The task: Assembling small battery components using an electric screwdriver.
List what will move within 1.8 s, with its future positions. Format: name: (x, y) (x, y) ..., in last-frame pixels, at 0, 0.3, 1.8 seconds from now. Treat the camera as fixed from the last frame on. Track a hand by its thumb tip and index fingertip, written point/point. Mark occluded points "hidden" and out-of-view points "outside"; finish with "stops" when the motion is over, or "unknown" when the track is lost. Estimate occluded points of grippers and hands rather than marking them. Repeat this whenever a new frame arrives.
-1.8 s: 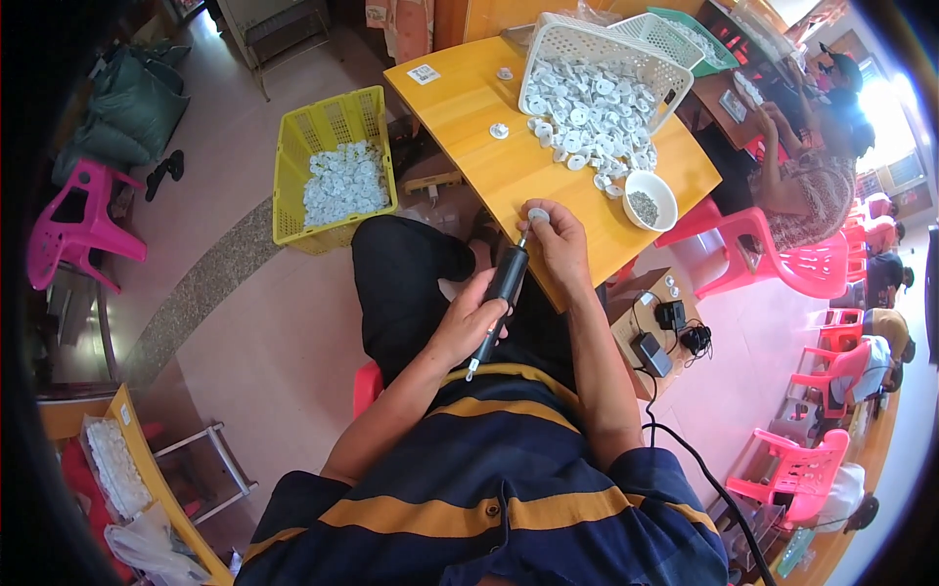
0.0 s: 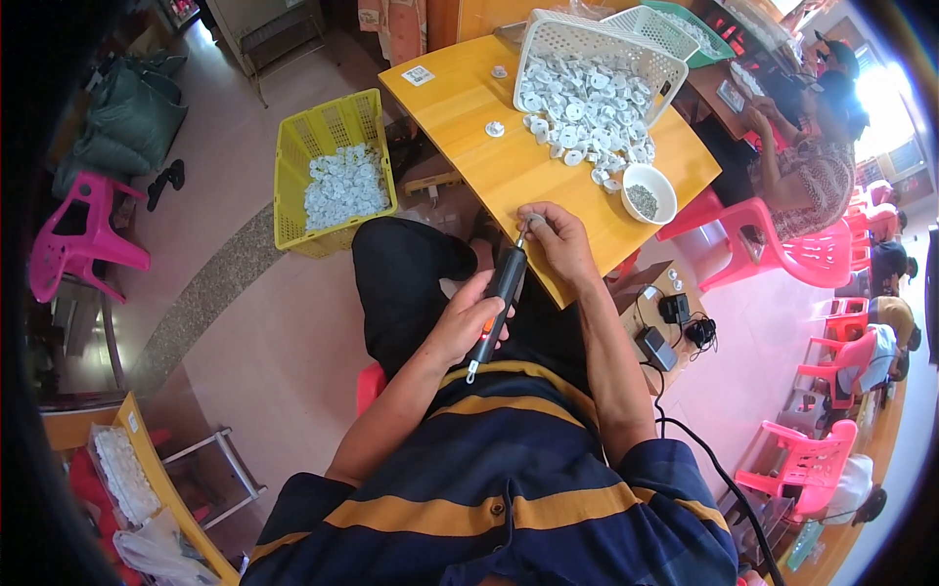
black electric screwdriver: (500, 299) (500, 299) (468, 277)
small round white battery component: (536, 221) (535, 221) (489, 130)
left hand: (501, 303)/(509, 278) (501, 302)/(509, 277) (462, 268)/(477, 261)
right hand: (531, 219)/(521, 211) (530, 220)/(520, 212) (465, 163)/(481, 130)

